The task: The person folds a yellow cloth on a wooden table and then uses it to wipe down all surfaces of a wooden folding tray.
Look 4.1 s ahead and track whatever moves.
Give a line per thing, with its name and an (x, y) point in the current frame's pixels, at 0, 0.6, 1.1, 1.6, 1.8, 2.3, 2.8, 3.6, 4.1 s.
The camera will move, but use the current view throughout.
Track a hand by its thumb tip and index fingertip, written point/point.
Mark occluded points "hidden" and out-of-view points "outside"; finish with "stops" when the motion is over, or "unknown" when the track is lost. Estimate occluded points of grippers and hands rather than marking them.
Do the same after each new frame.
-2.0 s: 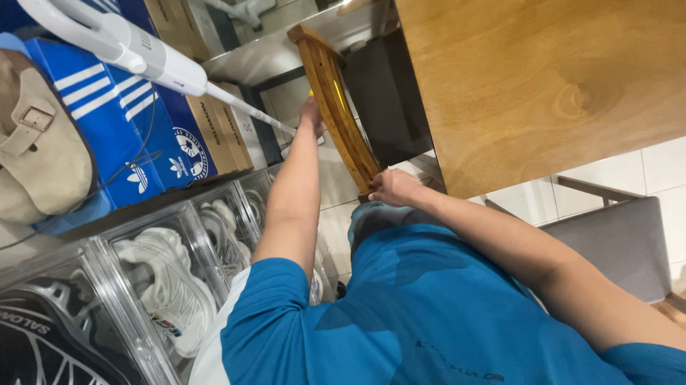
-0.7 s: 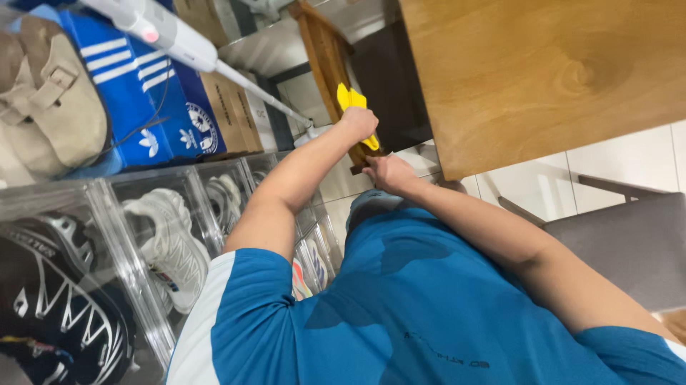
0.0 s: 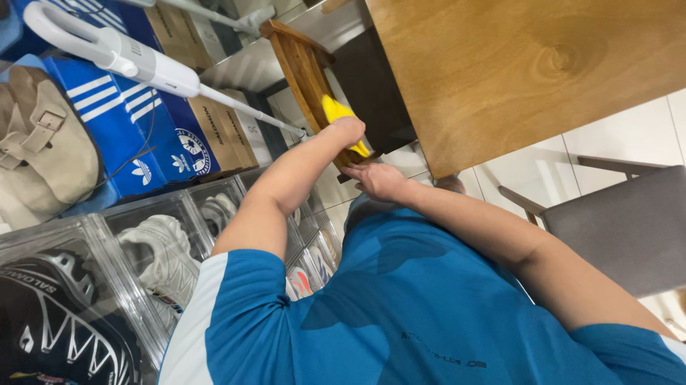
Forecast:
yellow cloth: (343, 121) (327, 95) (329, 86) (258, 68) (283, 146) (346, 152) (302, 137) (357, 144) (357, 138)
left hand: (353, 134)/(354, 133) (336, 100)/(335, 99) (337, 96)/(336, 93) (247, 85)/(246, 77) (281, 150)/(277, 152) (335, 149)/(343, 143) (305, 145)/(301, 137) (359, 165)/(356, 144) (346, 155)/(355, 140)

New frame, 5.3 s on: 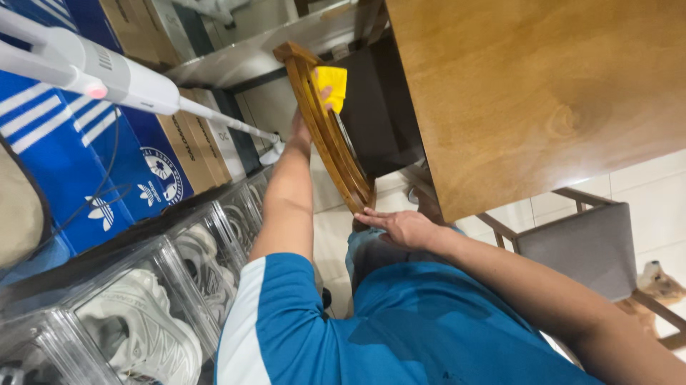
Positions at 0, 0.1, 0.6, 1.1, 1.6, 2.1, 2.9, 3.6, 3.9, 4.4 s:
yellow cloth: (331, 87) (332, 83) (334, 115) (347, 140) (364, 176) (298, 163) (371, 173) (352, 139) (348, 128) (334, 90)
left hand: (325, 98)/(323, 82) (322, 97)/(323, 87) (310, 110)/(321, 113) (315, 127)/(325, 125) (337, 168)/(346, 166) (306, 167)/(306, 161) (375, 169)/(373, 167) (369, 158)/(368, 154) (367, 139)/(364, 133) (357, 120)/(353, 111)
right hand: (385, 239)/(357, 213) (384, 239)/(356, 213) (383, 238)/(357, 214) (383, 239)/(358, 216) (382, 239)/(355, 217) (384, 239)/(362, 215) (383, 233)/(362, 211) (393, 235)/(363, 211) (395, 235)/(365, 212) (399, 232)/(368, 213)

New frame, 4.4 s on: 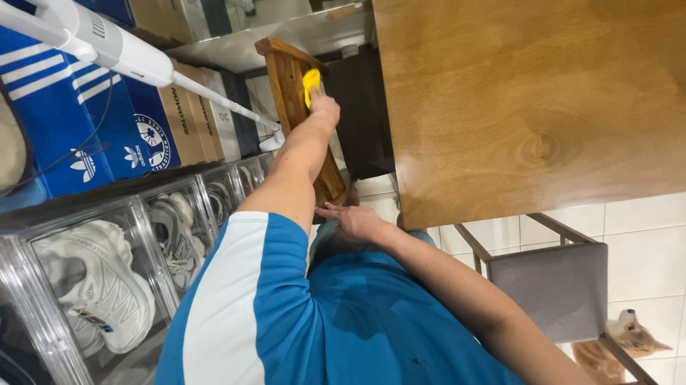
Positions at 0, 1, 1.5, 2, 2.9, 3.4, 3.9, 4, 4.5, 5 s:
yellow cloth: (312, 86) (307, 110) (251, 77) (308, 146) (319, 181) (303, 133) (282, 81) (287, 77) (304, 119) (328, 163)
left hand: (330, 118)/(329, 108) (287, 106)/(292, 88) (273, 85)/(262, 59) (312, 155)/(296, 149) (311, 185)/(314, 181) (277, 113)/(296, 107) (259, 66)/(267, 65) (273, 69)/(280, 69) (298, 119)/(305, 118) (306, 160)/(323, 160)
right hand: (341, 229)/(315, 207) (336, 232)/(318, 208) (337, 231)/(317, 205) (334, 215)/(327, 201) (323, 213)/(327, 200) (325, 225)/(321, 194) stops

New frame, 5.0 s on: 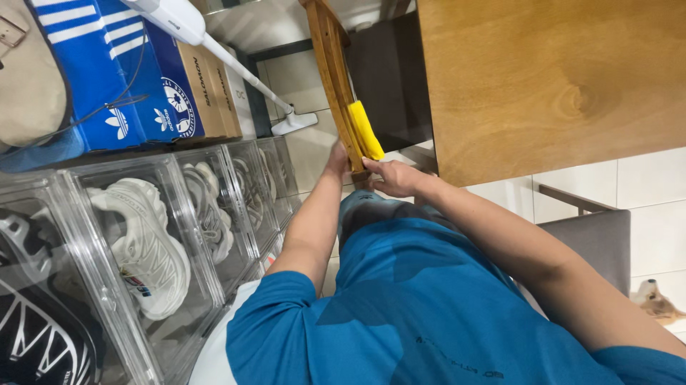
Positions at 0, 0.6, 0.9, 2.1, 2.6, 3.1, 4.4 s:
yellow cloth: (364, 130) (345, 90) (295, 43) (353, 97) (349, 118) (278, 11) (298, 53)
left hand: (344, 127)/(359, 129) (332, 87)/(343, 86) (304, 53)/(314, 53) (329, 79)/(346, 80) (327, 123)/(345, 121) (274, 26)/(284, 24) (336, 54)/(334, 52)
right hand: (374, 185)/(364, 157) (378, 191)/(366, 164) (378, 196)/(366, 170) (378, 201)/(366, 177) (359, 205)/(365, 174) (356, 205)/(363, 183) (366, 208)/(352, 186)

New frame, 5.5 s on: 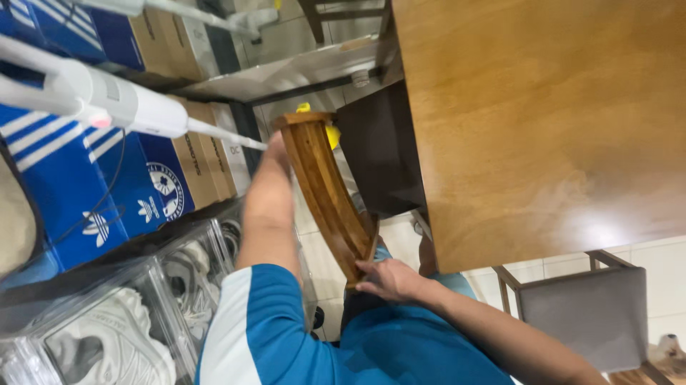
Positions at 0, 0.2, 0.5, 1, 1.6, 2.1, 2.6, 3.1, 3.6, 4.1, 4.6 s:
yellow cloth: (331, 135) (341, 145) (348, 192) (358, 207) (356, 212) (354, 217) (322, 245) (312, 225) (314, 217) (288, 147) (282, 143)
left hand: (295, 118)/(300, 120) (308, 143)/(316, 143) (329, 187)/(335, 187) (335, 208)/(344, 209) (333, 224)/(343, 215) (327, 242)/(334, 229) (318, 261)/(314, 243) (320, 248)/(295, 227) (325, 235)/(299, 214) (297, 170)/(273, 145) (286, 162)/(266, 141)
right hand: (362, 289)/(360, 262) (349, 279)/(351, 238) (343, 270)/(344, 235) (332, 271)/(333, 236) (321, 263)/(325, 228) (320, 263)/(324, 228) (329, 266)/(328, 244) (337, 278)/(342, 267) (336, 280)/(336, 268) (337, 284)/(340, 269) (340, 284)/(341, 268)

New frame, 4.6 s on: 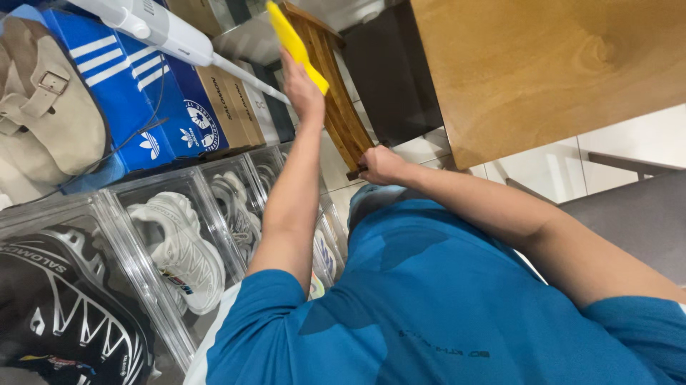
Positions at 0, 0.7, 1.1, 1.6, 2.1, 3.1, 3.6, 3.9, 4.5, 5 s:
yellow cloth: (296, 47) (275, 28) (327, 97) (345, 120) (333, 99) (311, 67) (332, 103) (311, 57) (321, 87) (306, 34)
left hand: (301, 65)/(281, 47) (310, 35)/(305, 28) (335, 119)/(336, 115) (351, 138)/(353, 135) (351, 118)/(351, 115) (336, 97)/(330, 88) (343, 127)/(321, 100) (331, 79)/(293, 55) (343, 118)/(313, 91) (306, 35)/(301, 46)
right hand: (362, 177)/(362, 165) (362, 184)/(360, 161) (363, 187)/(357, 161) (366, 187)/(360, 164) (370, 186)/(361, 164) (369, 182)/(361, 164) (360, 177)/(364, 166) (362, 175)/(366, 159) (366, 172)/(382, 164) (360, 172)/(377, 167)

